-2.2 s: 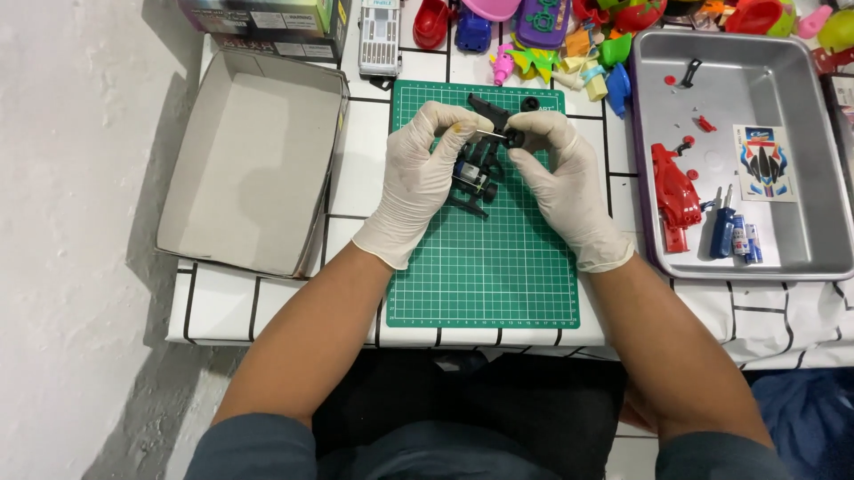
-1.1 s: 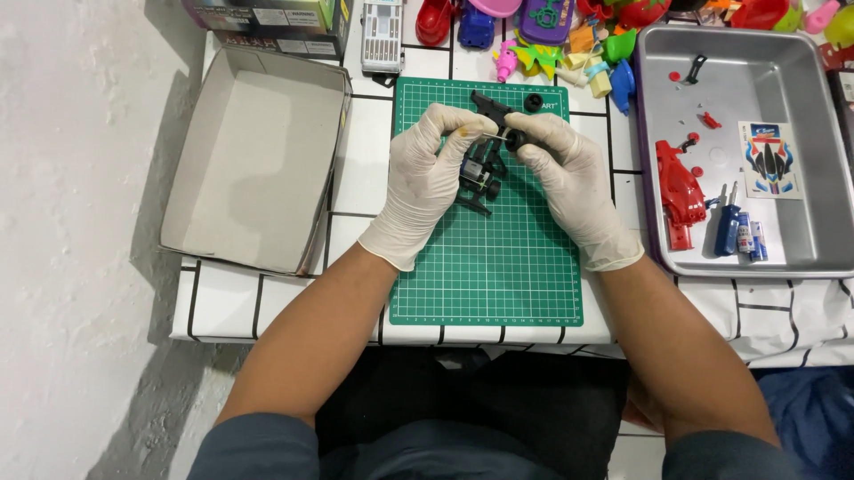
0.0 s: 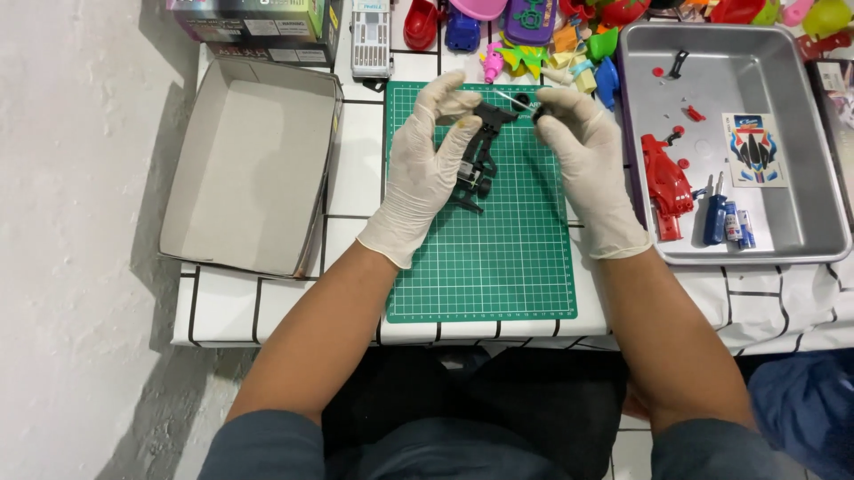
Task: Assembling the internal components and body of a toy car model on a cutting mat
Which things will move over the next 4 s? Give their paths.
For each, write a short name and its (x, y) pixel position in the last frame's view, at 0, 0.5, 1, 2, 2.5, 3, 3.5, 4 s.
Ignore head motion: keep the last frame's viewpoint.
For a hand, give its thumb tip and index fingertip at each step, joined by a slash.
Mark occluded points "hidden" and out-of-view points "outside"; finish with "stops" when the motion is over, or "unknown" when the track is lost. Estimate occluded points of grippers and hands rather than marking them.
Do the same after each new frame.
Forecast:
black toy car chassis: (479, 155) (477, 150) (475, 148) (495, 145) (499, 145) (576, 119) (534, 136) (510, 146)
thin metal axle: (512, 100) (523, 135) (521, 130) (524, 120) hidden hidden hidden hidden
small black wheel: (542, 115) (558, 139) (555, 134) (535, 122) (535, 117) (538, 116) stops
small black wheel: (520, 101) (520, 101) (520, 101) hidden hidden (522, 100) (466, 98) (476, 104)
left hand: (476, 119)/(461, 76) (466, 143)/(459, 136) (462, 143)/(461, 133) (477, 142)/(479, 123) (486, 142)/(487, 122) (522, 112)/(525, 73) (471, 116)/(473, 78) (483, 111)/(478, 76)
right hand: (539, 123)/(537, 97) (544, 148)/(540, 135) (544, 142)/(540, 127) (534, 126)/(541, 110) (527, 124)/(540, 109) (601, 93)/(626, 89) (555, 106)/(577, 99) (526, 119)/(550, 108)

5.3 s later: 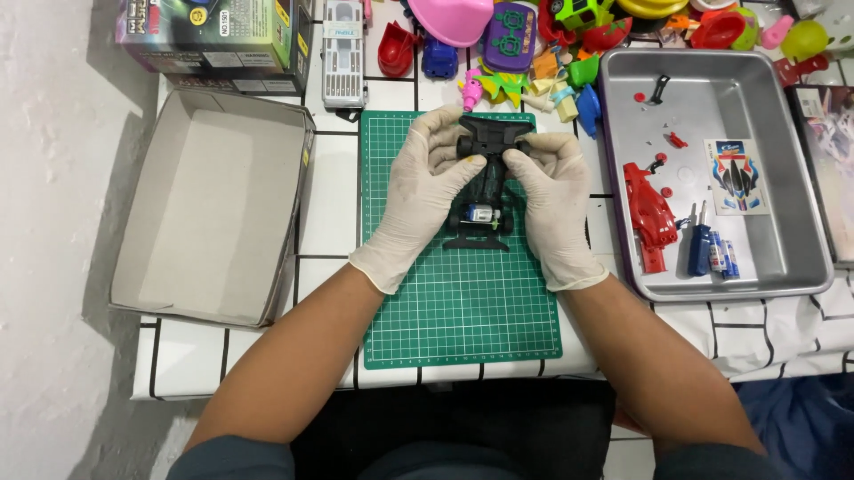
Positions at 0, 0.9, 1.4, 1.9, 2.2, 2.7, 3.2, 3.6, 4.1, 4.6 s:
black toy car chassis: (486, 183) (463, 172) (463, 175) (462, 184) (463, 184) (462, 186) (460, 180) stops
small black wheel: (522, 147) (500, 143) (498, 146) (491, 147) (492, 149) (491, 150) (489, 144) stops
small black wheel: (464, 145) (442, 132) (441, 134) (433, 145) stops
black plastic clip: (659, 89) (659, 89) (659, 89) (659, 89) (659, 89) (578, 123) (481, 164) (472, 163) (469, 170) (469, 171)
left hand: (485, 158)/(453, 111) (463, 150)/(442, 113) (469, 149)/(459, 127) (460, 152)/(459, 134) (452, 146)/(453, 128) (451, 161)/(459, 137) stops
right hand: (503, 152)/(529, 137) (530, 149)/(532, 141) (530, 158)/(547, 154) (658, 167)/(651, 149) (676, 136)/(675, 110) (674, 80)/(666, 71) (481, 179)/(490, 152) (477, 176)/(477, 154) (478, 178)/(469, 160) (478, 176)/(468, 163)

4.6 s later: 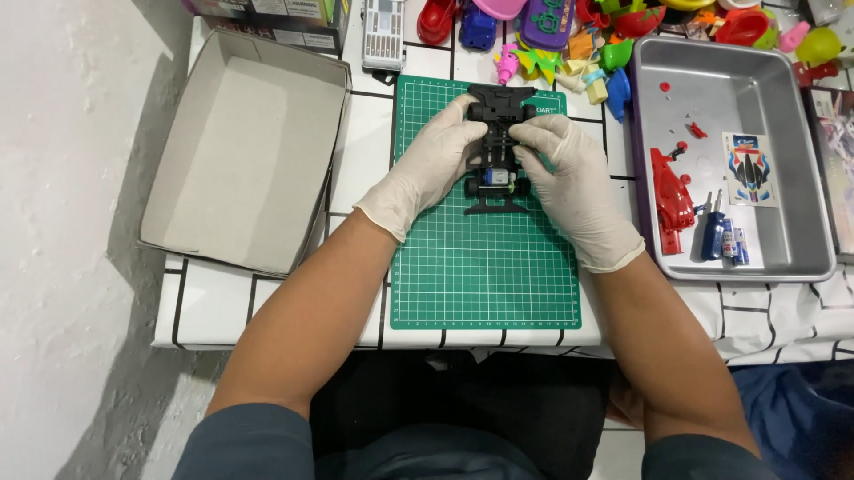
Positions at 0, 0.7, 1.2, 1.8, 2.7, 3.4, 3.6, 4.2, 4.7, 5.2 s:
black toy car chassis: (498, 149) (504, 144) (506, 143) (517, 135) (512, 147) (500, 137) (499, 132) (483, 118) (478, 144) (488, 106)
small black wheel: (528, 112) (535, 109) (537, 108) (548, 92) (549, 107) (527, 90) (530, 88) (510, 80) (497, 107) hidden
small black wheel: (475, 112) (479, 109) (480, 107) (491, 94) (494, 101) (468, 98) (470, 90) (456, 80) hidden hidden
red car body shell: (671, 193) (671, 193) (671, 193) (671, 193) (671, 193) (664, 182) (690, 165) (572, 105) (538, 125) (518, 123)
left hand: (488, 129)/(501, 106) (503, 145)/(508, 105) (505, 141)/(508, 102) (518, 141)/(531, 107) (527, 147)/(535, 115) (516, 122)/(514, 117) (502, 118)/(525, 124) (492, 107)/(499, 107) (476, 130)/(454, 137) (524, 121)/(517, 104)
right hand: (517, 145)/(509, 131) (519, 142)/(525, 126) (516, 143)/(520, 129) (523, 142)/(537, 115) (521, 148)/(516, 124) (652, 213)/(675, 181) (693, 203)/(701, 166) (575, 140)/(578, 85) (520, 162)/(557, 110) (495, 181)/(532, 116)

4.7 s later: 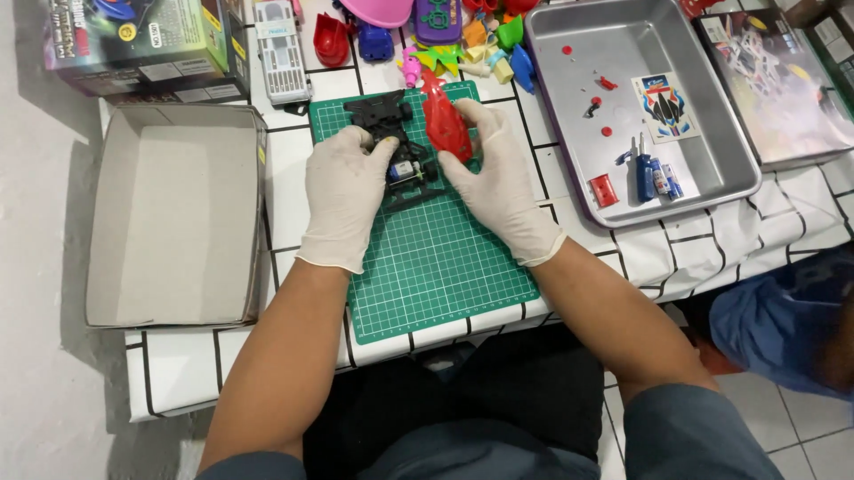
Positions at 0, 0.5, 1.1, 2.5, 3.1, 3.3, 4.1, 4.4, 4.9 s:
black toy car chassis: (396, 151) (383, 118) stops
red car body shell: (444, 120) (420, 124) (409, 123) (437, 129) (437, 132) (438, 132) (430, 137) stops
small red nose piece: (607, 83) (607, 83) hidden (466, 91) (457, 102) (460, 100) (448, 107) stops
left hand: (392, 138)/(375, 149) (424, 121)/(414, 106) (408, 128)/(394, 87) (429, 139)/(429, 105) (432, 134)/(435, 100) (433, 132)/(435, 98) (435, 140)/(438, 105) (433, 142)/(436, 107) (438, 135)/(440, 96)
right hand: (440, 157)/(458, 102) (418, 182)/(431, 114) (612, 83)/(610, 80) (476, 86)/(466, 69) (464, 110)/(454, 87) (464, 110)/(461, 86) (452, 109)/(447, 85) (444, 108)/(438, 86) (448, 110)/(452, 84)

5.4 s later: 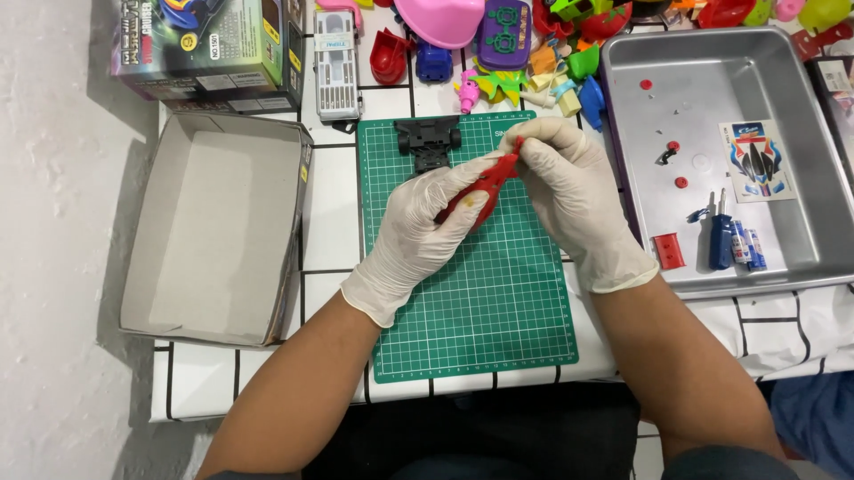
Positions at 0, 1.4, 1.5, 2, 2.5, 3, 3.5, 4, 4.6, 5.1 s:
red car body shell: (480, 189) (476, 194) (476, 194) (476, 195) (476, 198) (475, 204) (473, 212) (462, 219) (463, 219) (463, 212)
small red nose piece: (510, 160) (507, 172) (507, 171) (504, 171) (504, 178) (505, 180) (503, 186) (495, 195) (498, 199) (495, 185)
left hand: (493, 189)/(499, 153) (488, 194)/(494, 163) (487, 193)/(491, 162) (481, 189)/(492, 160) (484, 191)/(497, 156) (487, 194)/(502, 162) (484, 191)/(498, 153) (476, 202)/(491, 172) (476, 205)/(486, 184) (471, 194)/(481, 156)
right hand: (522, 140)/(515, 132) (517, 158)/(507, 151) (518, 159)/(507, 151) (510, 165)/(499, 152) (513, 179)/(507, 160) (512, 186)/(506, 163) (516, 184)/(510, 159) (505, 198)/(495, 172) (505, 181)/(494, 170) (507, 182)/(496, 163)

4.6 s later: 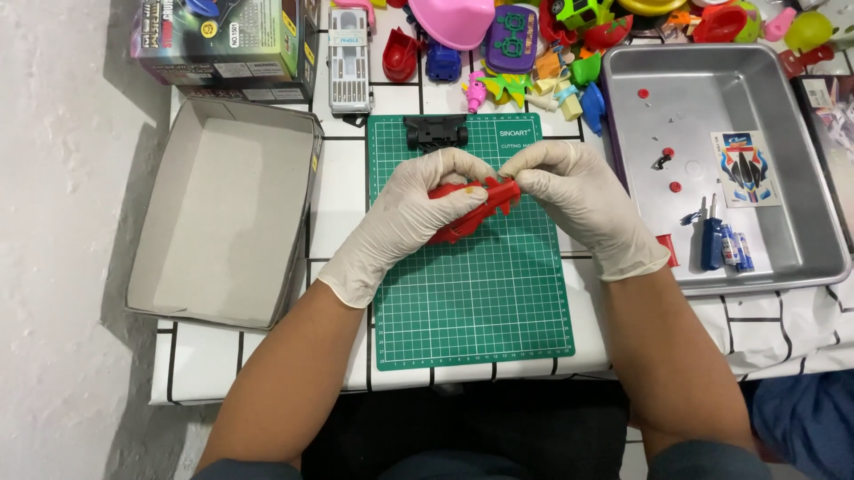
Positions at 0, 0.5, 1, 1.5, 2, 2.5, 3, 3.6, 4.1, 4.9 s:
black toy car chassis: (436, 141) (436, 141) (436, 141) (436, 141) (436, 141) (436, 141) (448, 172) (469, 163) (460, 158) (433, 148)
small black wheel: (411, 137) (411, 137) (411, 137) (411, 137) hidden hidden hidden (447, 141) (431, 130) (424, 130)
red car body shell: (470, 211) (471, 204) (469, 193) (465, 176) (440, 154) (472, 128) (482, 131) (505, 117) (510, 113) (459, 147)
small red nose piece: (504, 192) (502, 178) (498, 167) (497, 154) (443, 112) (469, 85) (478, 89) (507, 65) (513, 62) (454, 110)
left hand: (484, 196)/(494, 176) (479, 186)/(489, 150) (482, 176)/(492, 142) (487, 179)/(484, 157) (439, 134)/(432, 117) (475, 153)/(462, 92) (434, 155)/(415, 136) (459, 137)/(463, 120) (453, 145)/(473, 134) (434, 133)/(445, 106)
right hand: (512, 175)/(501, 165) (513, 176)/(504, 157) (511, 167)/(505, 142) (503, 172)/(513, 140) (447, 204)/(469, 128) (461, 176)/(494, 110) (488, 149)/(495, 110) (513, 144)/(514, 94) (520, 138)/(519, 93) (450, 196)/(475, 127)

